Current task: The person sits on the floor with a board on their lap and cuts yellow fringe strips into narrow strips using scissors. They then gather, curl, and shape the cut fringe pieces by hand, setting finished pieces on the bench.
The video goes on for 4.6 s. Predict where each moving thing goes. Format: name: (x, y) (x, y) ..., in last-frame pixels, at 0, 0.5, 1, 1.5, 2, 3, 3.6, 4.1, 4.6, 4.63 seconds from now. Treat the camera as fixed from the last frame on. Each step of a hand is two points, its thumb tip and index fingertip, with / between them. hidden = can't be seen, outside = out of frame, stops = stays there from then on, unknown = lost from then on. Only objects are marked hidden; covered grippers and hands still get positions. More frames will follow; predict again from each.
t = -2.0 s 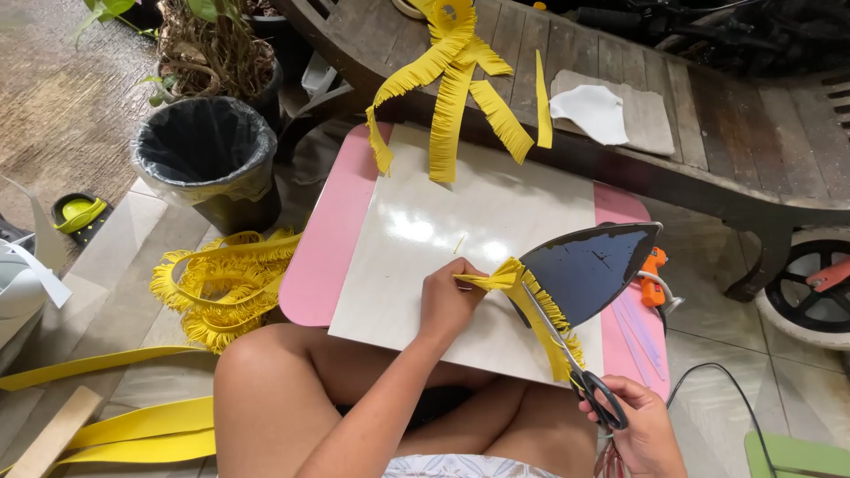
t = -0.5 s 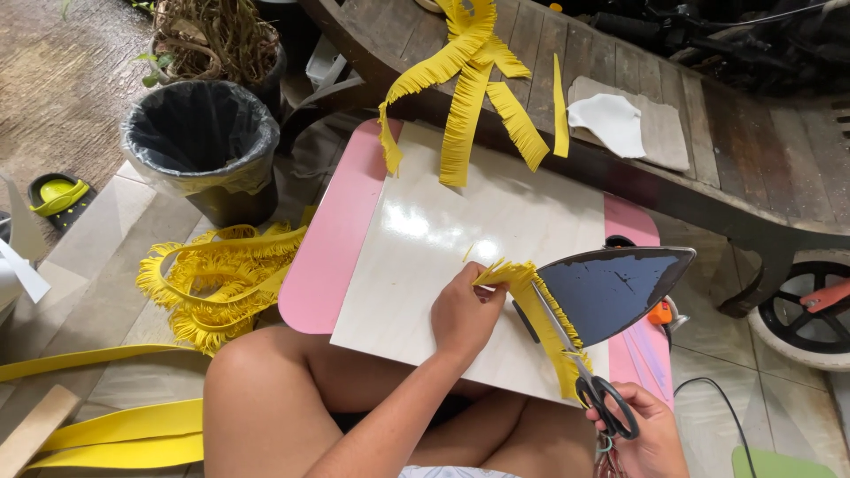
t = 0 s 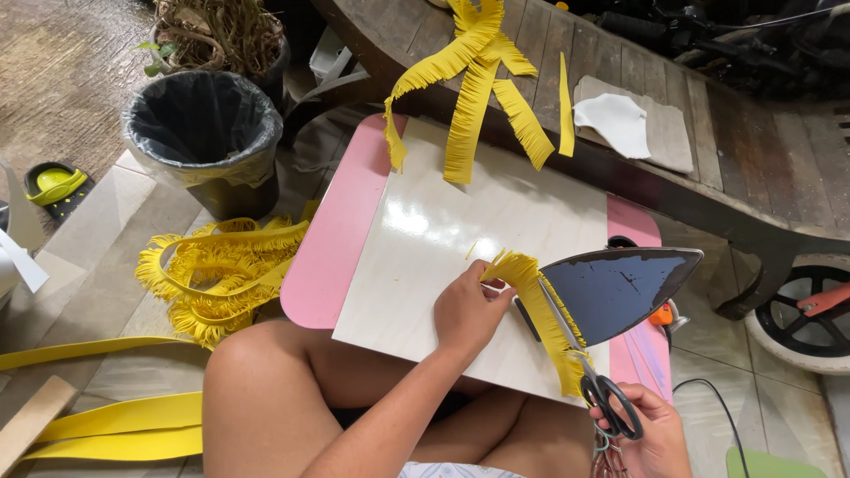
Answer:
black-handled scissors: (587, 372) (587, 364) (583, 366) (582, 363) (583, 363) (598, 373) (585, 373) (592, 381) (579, 390) (580, 389)
yellow fringed foam strip: (542, 303) (541, 304) (545, 306) (548, 315) (551, 320) (549, 311) (549, 311) (543, 306) (542, 299) (541, 299)
left hand: (508, 294)/(494, 276) (517, 298)/(488, 255) (520, 301)/(485, 253) (523, 307)/(486, 255) (533, 322)/(488, 255) (529, 313)/(486, 251) (531, 313)/(487, 249) (520, 305)/(482, 250) (511, 296)/(484, 258) (512, 295)/(484, 258)
right hand: (616, 400)/(612, 397) (617, 393)/(611, 395) (611, 393)/(605, 393) (610, 393)/(604, 392) (615, 394)/(602, 386) (623, 401)/(623, 403) (611, 403)/(606, 402) (618, 408)/(613, 409) (603, 417)/(599, 415) (605, 417)/(601, 415)

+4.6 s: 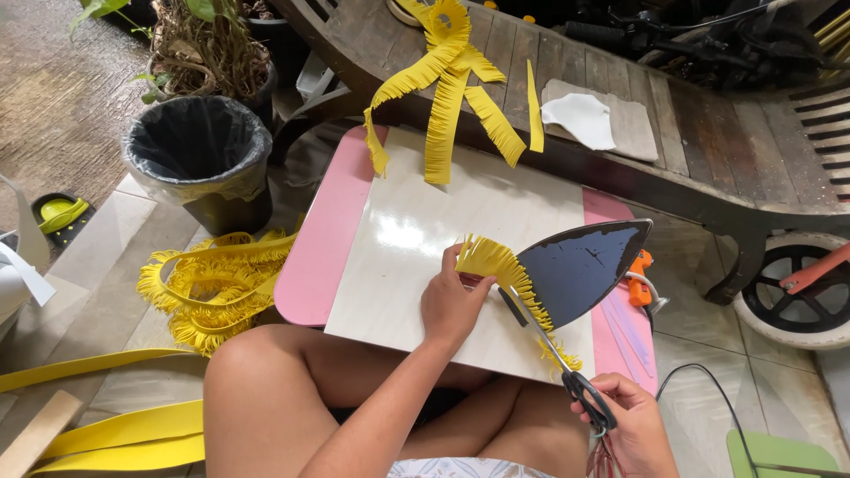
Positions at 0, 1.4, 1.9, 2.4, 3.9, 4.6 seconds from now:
black-handled scissors: (566, 369) (569, 351) (558, 352) (560, 352) (563, 351) (673, 367)
yellow fringed foam strip: (518, 283) (519, 292) (520, 288) (516, 288) (517, 289) (535, 289)
left hand: (490, 281)/(462, 248) (488, 281)/(479, 279) (489, 280)/(479, 280) (477, 274)/(461, 257) (474, 271)/(466, 265) (487, 289)/(486, 275)
right hand: (591, 393)/(587, 392) (594, 372)/(590, 373) (582, 377)/(578, 375) (585, 378)/(584, 374) (587, 375)/(583, 373) (666, 394)/(678, 394)

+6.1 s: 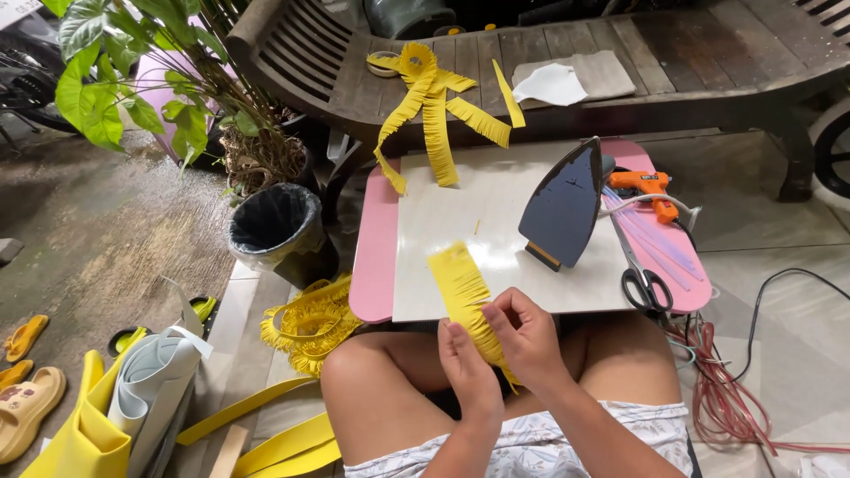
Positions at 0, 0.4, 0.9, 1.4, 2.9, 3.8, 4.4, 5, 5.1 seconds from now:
yellow fringed foam strip: (474, 312) (469, 321) (468, 328) (494, 320) (476, 296) (478, 323) (465, 312) (467, 321) (466, 324)
left hand: (451, 329)/(475, 323) (452, 335)/(475, 335) (464, 334)/(476, 347) (487, 335)/(484, 345) (478, 301)/(473, 320) (471, 324)/(470, 306) (474, 321)/(478, 316) (488, 332)/(488, 320) (489, 329)/(481, 313)
right hand: (485, 310)/(490, 322) (506, 328)/(486, 342) (512, 367)/(500, 390) (510, 304)/(484, 308) (465, 309)/(485, 321) (493, 347)/(496, 334) (501, 327)/(498, 309) (491, 339)/(498, 310) (494, 341)/(504, 316)

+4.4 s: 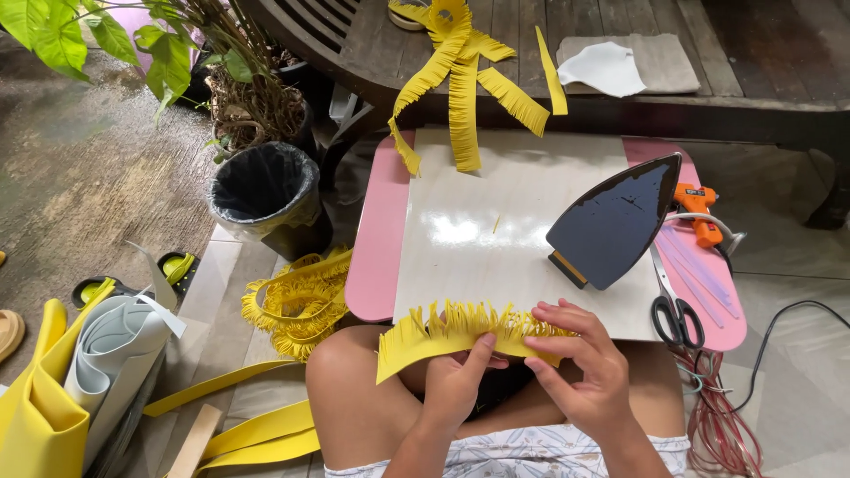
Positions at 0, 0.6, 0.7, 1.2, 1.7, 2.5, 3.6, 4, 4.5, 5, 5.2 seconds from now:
yellow fringed foam strip: (481, 335) (480, 342) (479, 345) (482, 346) (491, 352) (475, 362) (497, 352) (477, 364) (506, 337) (492, 342) (477, 359)
left hand: (487, 341)/(491, 333) (502, 355)/(501, 338) (505, 355)/(495, 331) (493, 353)/(499, 344) (513, 376)/(508, 350) (510, 366)/(481, 335) (507, 371)/(498, 348) (500, 360)/(492, 333) (488, 340)/(504, 334) (493, 361)/(487, 330) (489, 363)/(479, 353)
right hand: (526, 366)/(527, 347) (509, 372)/(521, 340) (511, 372)/(525, 344) (513, 372)/(520, 351) (522, 375)/(526, 362) (506, 384)/(517, 382) (513, 384)/(518, 378) (511, 388)/(520, 378) (513, 386)/(519, 375) (511, 386)/(520, 377) (508, 389)/(517, 384)

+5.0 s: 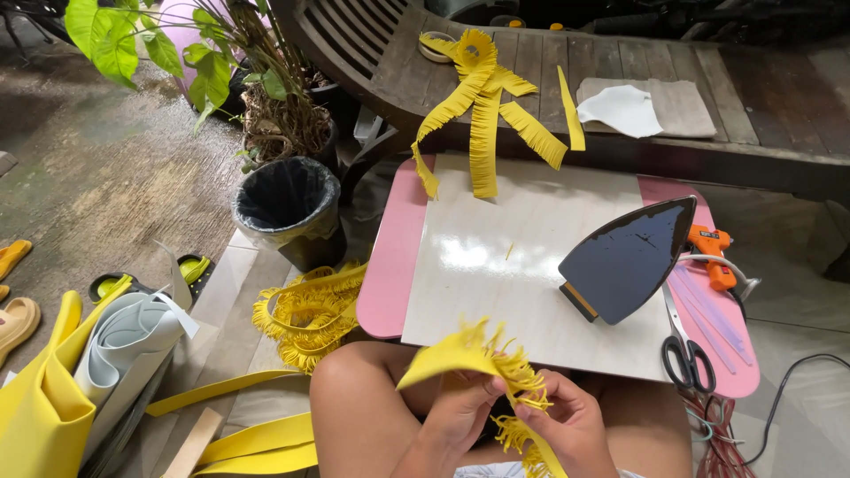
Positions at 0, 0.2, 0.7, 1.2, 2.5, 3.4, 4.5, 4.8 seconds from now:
yellow fringed foam strip: (502, 368) (486, 384) (506, 364) (495, 372) (484, 384) (506, 361) (519, 375) (522, 379)
left hand: (503, 387)/(497, 355) (499, 388)/(489, 377) (487, 360)/(506, 363) (492, 372)/(499, 352) (486, 379)/(483, 380) (480, 368)/(491, 341) (509, 388)/(499, 373) (516, 391)/(503, 370)
right hand: (518, 414)/(528, 406) (515, 417)/(524, 413) (510, 417)/(518, 417) (510, 432)/(514, 425) (511, 430)/(529, 429) (521, 419)/(530, 422) (521, 393)/(534, 372) (511, 394)/(525, 393)

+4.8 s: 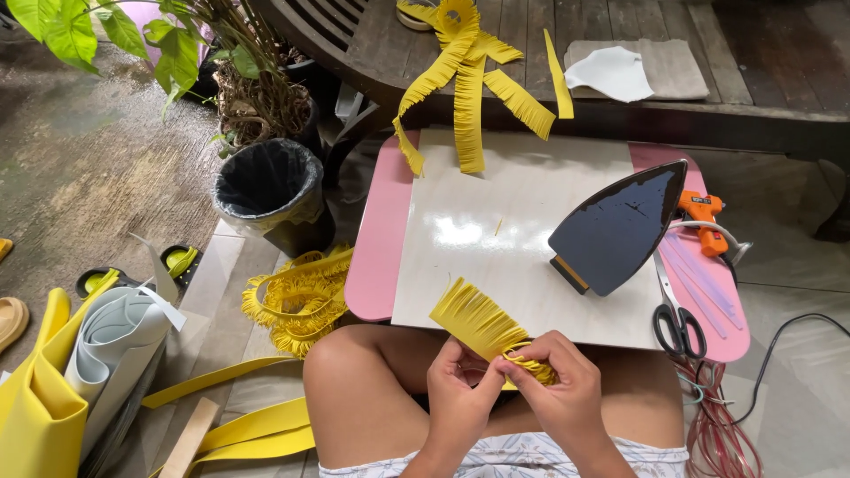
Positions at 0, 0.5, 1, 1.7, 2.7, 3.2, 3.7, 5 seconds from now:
yellow fringed foam strip: (511, 353) (506, 352) (503, 347) (499, 347) (487, 345) (513, 351) (497, 355) (524, 367)
left hand: (505, 365)/(492, 345) (501, 360)/(489, 342) (495, 357)/(483, 338) (492, 356)/(480, 337) (470, 340)/(471, 317) (502, 360)/(507, 344) (485, 355)/(489, 343) (525, 389)/(524, 374)
right hand: (500, 368)/(514, 366) (505, 387)/(511, 382) (512, 374)/(518, 360) (510, 364)/(511, 350) (562, 346)/(538, 317) (544, 346)/(535, 348) (564, 343)/(522, 336) (551, 396)/(557, 375)

